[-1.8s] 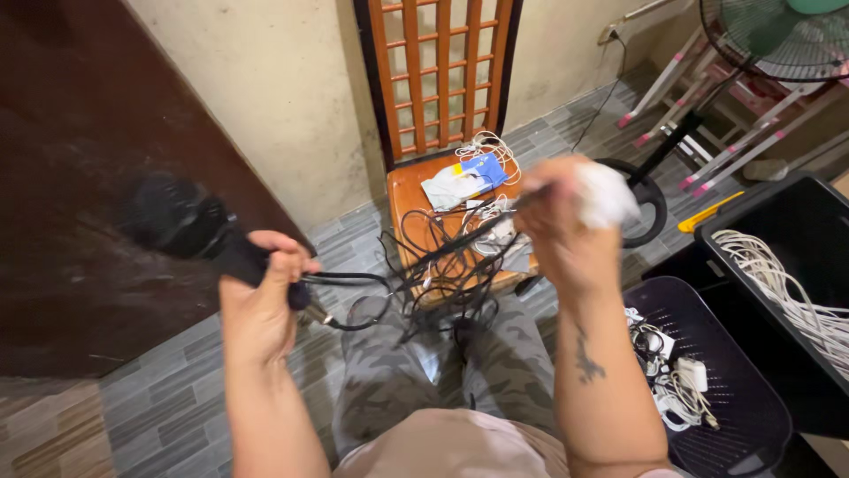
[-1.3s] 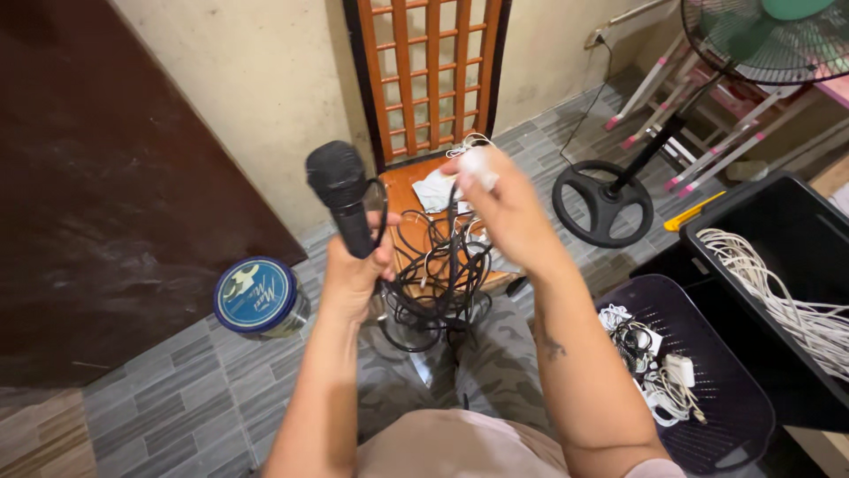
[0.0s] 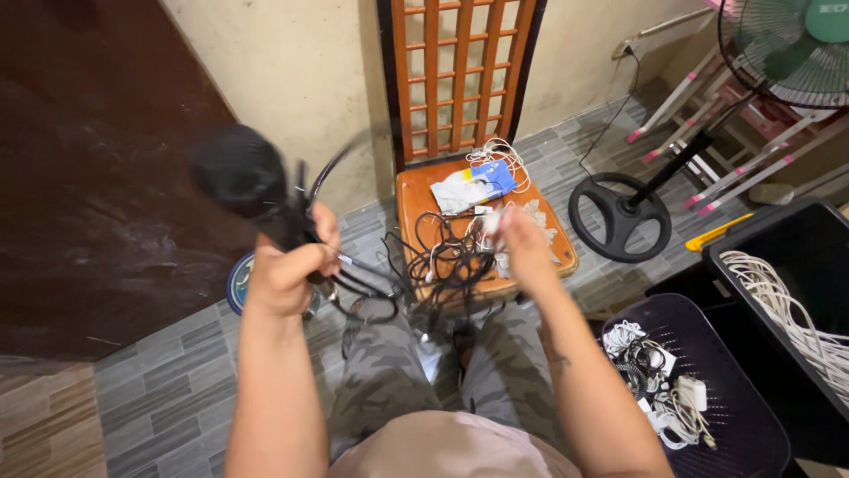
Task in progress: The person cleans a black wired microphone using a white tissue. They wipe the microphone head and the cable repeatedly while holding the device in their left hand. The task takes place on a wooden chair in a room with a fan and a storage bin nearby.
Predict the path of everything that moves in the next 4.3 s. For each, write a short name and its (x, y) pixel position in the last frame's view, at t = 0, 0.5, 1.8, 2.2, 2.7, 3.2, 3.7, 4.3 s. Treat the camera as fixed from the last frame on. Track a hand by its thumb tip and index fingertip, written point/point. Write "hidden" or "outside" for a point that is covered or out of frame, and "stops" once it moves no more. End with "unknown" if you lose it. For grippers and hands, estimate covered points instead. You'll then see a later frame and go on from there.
black microphone: (281, 219) (367, 204) (16, 300) (85, 248) (249, 208) (398, 190) (380, 180) (147, 199)
black microphone cable: (424, 268) (436, 268) (435, 278) (497, 261) (480, 248) (450, 268) (453, 268) (384, 277)
white tissue: (492, 228) (453, 203) (484, 259) (524, 150) (503, 154) (466, 157) (451, 180) (462, 234)
left hand: (326, 251)/(323, 233) (418, 221)/(410, 190) outside/(38, 282) (117, 221)/(157, 230) (311, 209)/(284, 206) (435, 201)/(441, 179) (425, 210)/(431, 201) (186, 205)/(215, 213)
right hand: (501, 219)/(493, 225) (470, 197)/(460, 207) (491, 257)/(489, 261) (533, 141)/(520, 139) (510, 144)/(516, 155) (460, 144)/(471, 144) (449, 169)/(451, 162) (463, 235)/(461, 232)

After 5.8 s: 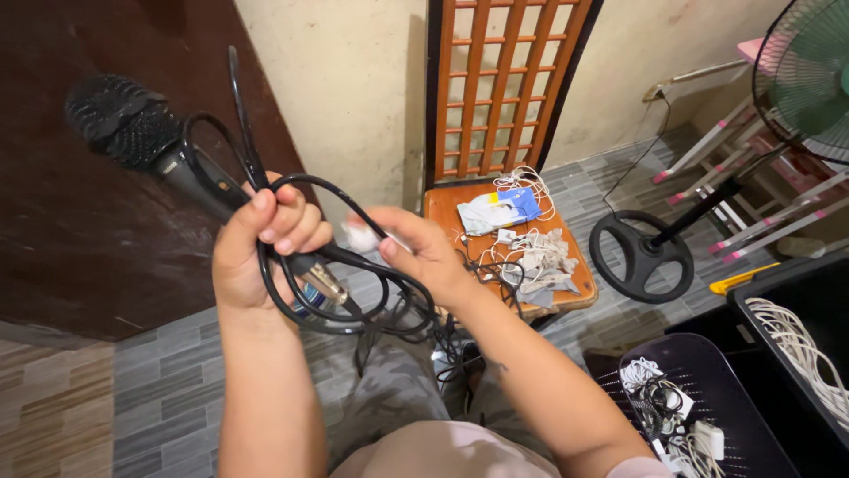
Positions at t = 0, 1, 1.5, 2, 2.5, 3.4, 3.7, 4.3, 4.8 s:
black microphone: (199, 179) (361, 230) (325, 223) (51, 303) (376, 211) (361, 206) (380, 212) (385, 213) (379, 196)
black microphone cable: (365, 285) (424, 278) (434, 296) (434, 285) (442, 275) (427, 247) (414, 187) (412, 197) (427, 258)
white tissue: (358, 238) (443, 284) (459, 293) (537, 289) (500, 158) (487, 254) (435, 245) (449, 262) (507, 236)
left hand: (258, 198)/(282, 201) (400, 231)/(407, 220) (355, 212)/(376, 239) (64, 265)/(98, 273) (439, 245)/(407, 208) (404, 194)/(402, 196) (423, 206)/(422, 212) (426, 212)/(424, 214) (421, 201)/(416, 207)
right hand: (379, 241)/(364, 226) (442, 264)/(430, 238) (460, 284)/(466, 284) (531, 273)/(533, 283) (441, 165)/(486, 164) (484, 266)/(489, 239) (439, 255)/(440, 242) (447, 253)/(443, 256) (521, 237)/(512, 229)

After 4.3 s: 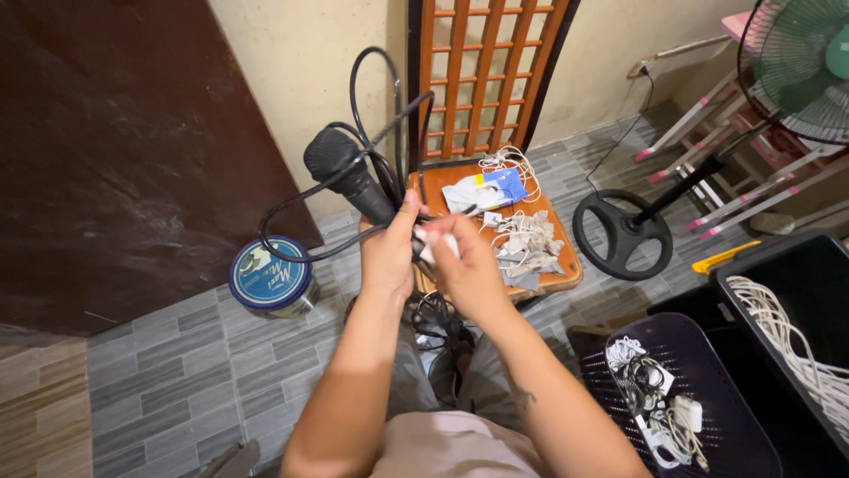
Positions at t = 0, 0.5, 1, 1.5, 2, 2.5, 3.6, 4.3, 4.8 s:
black microphone: (367, 197) (361, 179) (405, 187) (375, 180) (236, 188) (48, 272) (289, 158) (310, 143) (158, 191)
black microphone cable: (395, 179) (412, 243) (435, 179) (435, 262) (388, 236) (368, 256) (391, 211) (420, 223) (314, 215)
white tissue: (435, 246) (494, 218) (362, 243) (455, 222) (519, 242) (559, 197) hidden hidden (548, 40)
left hand: (410, 195)/(409, 197) (404, 184)/(400, 189) (418, 215)/(423, 199) (411, 185)/(424, 191) (290, 176)/(297, 178) (112, 225)/(121, 245) (356, 153)/(342, 150) (377, 146)/(370, 155) (216, 161)/(228, 181)
right hand: (432, 237)/(428, 240) (509, 218)/(499, 211) (366, 236)/(364, 224) (456, 212)/(457, 218) (504, 239)/(505, 243) (539, 187)/(539, 195) (587, 30)/(578, 30) (491, 161)/(505, 151) (589, 55)/(559, 48)

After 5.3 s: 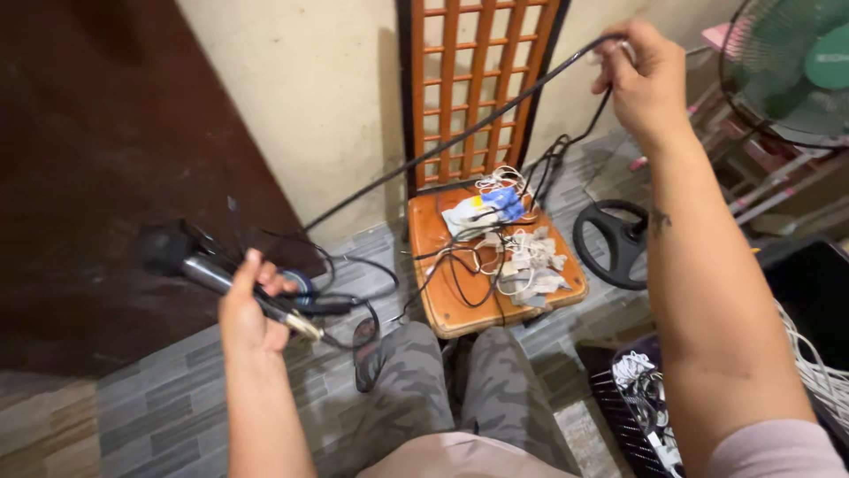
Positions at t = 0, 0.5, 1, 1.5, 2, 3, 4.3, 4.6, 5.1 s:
black microphone: (212, 276) (327, 250) (396, 196) (373, 201) (59, 326) (370, 226) (270, 244) (392, 216) (295, 235)
black microphone cable: (318, 285) (386, 274) (461, 261) (454, 276) (242, 308) (443, 272) (357, 263) (443, 265) (368, 268)
white tissue: (621, 53) (564, 118) (517, 148) (468, 180) hidden hidden hidden hidden (548, 189)
left hand: (251, 253)/(258, 263) (372, 265)/(370, 243) (443, 206)/(433, 196) (408, 213)/(421, 216) (101, 307)/(115, 306) (416, 241)/(418, 224) (311, 227)/(310, 224) (433, 222)/(429, 211) (329, 229)/(333, 223)
right hand: (605, 41)/(599, 48) (566, 92)/(563, 103) (452, 195)/(455, 190) (466, 186)/(487, 170) (538, 137)/(541, 131) (416, 223)/(433, 206) (470, 160)/(462, 156) (424, 210)/(442, 203) (543, 183)/(546, 190)

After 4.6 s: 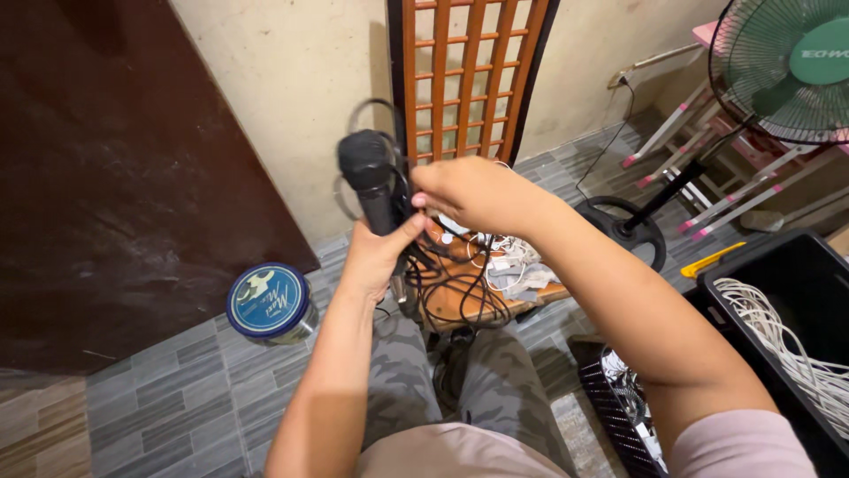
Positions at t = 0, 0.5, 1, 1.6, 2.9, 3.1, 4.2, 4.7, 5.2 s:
black microphone: (379, 210) (282, 230) (362, 225) (268, 221) (250, 214) (121, 251) (276, 212) (77, 289) (299, 217)
black microphone cable: (431, 259) (357, 263) (422, 257) (363, 234) (347, 247) (227, 225) (367, 242) (202, 252) (378, 239)
white tissue: hidden (537, 184) (536, 200) (536, 224) (522, 196) (595, 186) (498, 225) (572, 192) (534, 4)
left hand: (421, 216)/(417, 205) (317, 224)/(321, 218) (393, 220)/(390, 214) (292, 199)/(309, 211) (285, 218)/(289, 231) (138, 225)/(129, 211) (313, 203)/(317, 222) (103, 247)/(123, 253) (351, 219)/(328, 203)
right hand: (411, 204)/(430, 197) (532, 177)/(535, 184) (460, 203)/(465, 201) (532, 211)/(530, 216) (521, 188)/(525, 192) (603, 175)/(606, 185) (493, 216)/(490, 225) (571, 173)/(568, 179) outside

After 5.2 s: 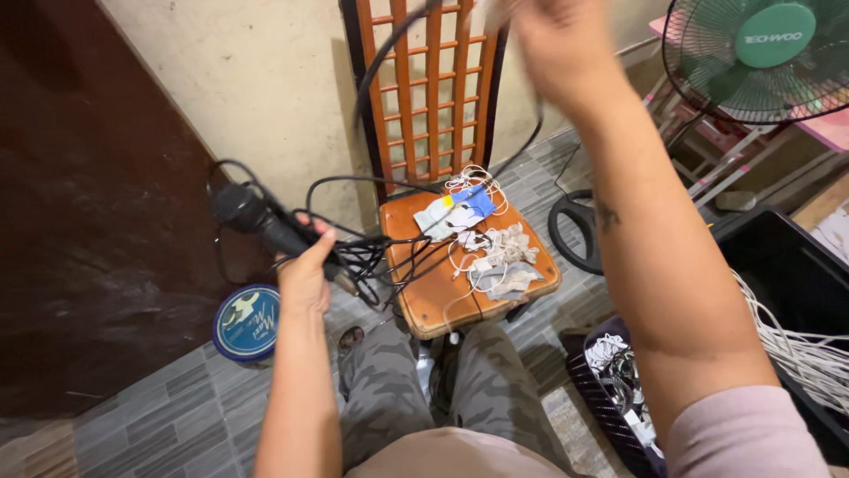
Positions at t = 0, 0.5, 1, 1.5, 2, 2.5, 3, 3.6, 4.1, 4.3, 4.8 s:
black microphone: (280, 236) (324, 208) (24, 320) (280, 234) (296, 210) (259, 149) (103, 188) (255, 94) (253, 103) (159, 140) (188, 157)
black microphone cable: (358, 252) (372, 263) (160, 271) (342, 260) (370, 252) (343, 191) (211, 195) (348, 172) (360, 178) (274, 205) (285, 205)
white tissue: (488, 16) (476, 109) (469, 162) (354, 183) (396, 170) (434, 158) (610, 36) (388, 83) (448, 117) (575, 52) (492, 82)
left hand: (333, 234)/(309, 220) (373, 217)/(358, 202) (0, 291)/(46, 301) (325, 228)/(310, 221) (343, 203)/(331, 197) (313, 147)/(302, 145) (151, 159)/(138, 168) (308, 92)/(314, 95) (319, 113)/(305, 105) (219, 135)/(202, 135) (246, 146)/(244, 152)
right hand: outside (368, 213)/(378, 203) (470, 161)/(471, 161) (350, 163)/(370, 182) (359, 212)/(384, 215) (415, 137)/(423, 151) outside/(622, 3) (356, 41)/(369, 78) (421, 58)/(438, 112) outside/(581, 35) (474, 20)/(477, 52)

